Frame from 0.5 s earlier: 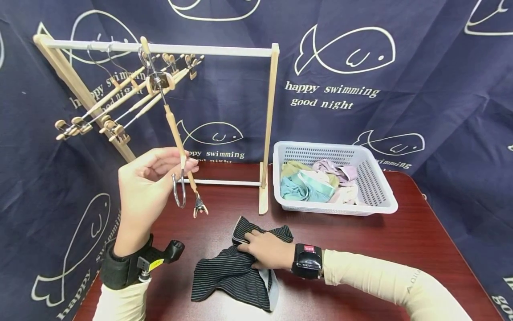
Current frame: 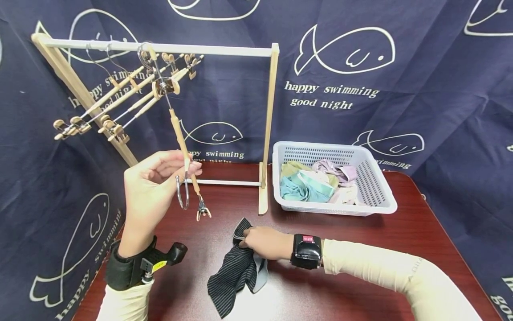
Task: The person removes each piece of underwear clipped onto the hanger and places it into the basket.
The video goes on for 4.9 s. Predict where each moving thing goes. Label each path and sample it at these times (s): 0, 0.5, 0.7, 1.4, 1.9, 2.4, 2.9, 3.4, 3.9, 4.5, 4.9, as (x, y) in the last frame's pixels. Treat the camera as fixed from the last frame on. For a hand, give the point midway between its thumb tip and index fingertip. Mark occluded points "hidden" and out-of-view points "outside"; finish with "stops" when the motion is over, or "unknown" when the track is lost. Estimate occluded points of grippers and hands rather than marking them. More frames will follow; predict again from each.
wooden clip hanger: (180, 139) (186, 141) (187, 143) (188, 146) (187, 147) (186, 146) (190, 143) (192, 133) (196, 129) (193, 111) (186, 112)
black striped underwear: (238, 266) (248, 235) (259, 216) (318, 156) (335, 156) (330, 170) (331, 175) (332, 175) (326, 178) (326, 178) hidden
left hand: (194, 163) (198, 164) (198, 167) (200, 168) (199, 169) (199, 169) (201, 167) (198, 152) (202, 139) (200, 112) (190, 114)
right hand: (253, 251) (264, 216) (277, 195) (340, 138) (357, 142) (356, 162) (354, 172) (352, 169) (318, 139) (276, 108) (270, 105)

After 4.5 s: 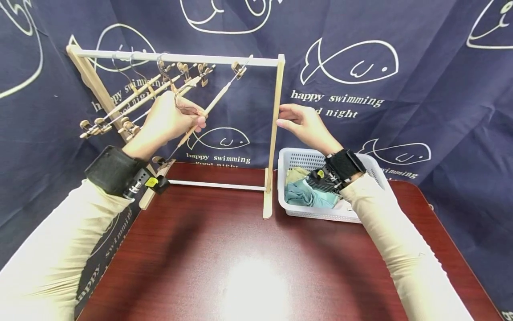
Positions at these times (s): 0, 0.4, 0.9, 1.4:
wooden clip hanger: (204, 115) (197, 116) (178, 110) (182, 97)
left hand: (210, 117) (200, 119) (191, 105) (193, 92)

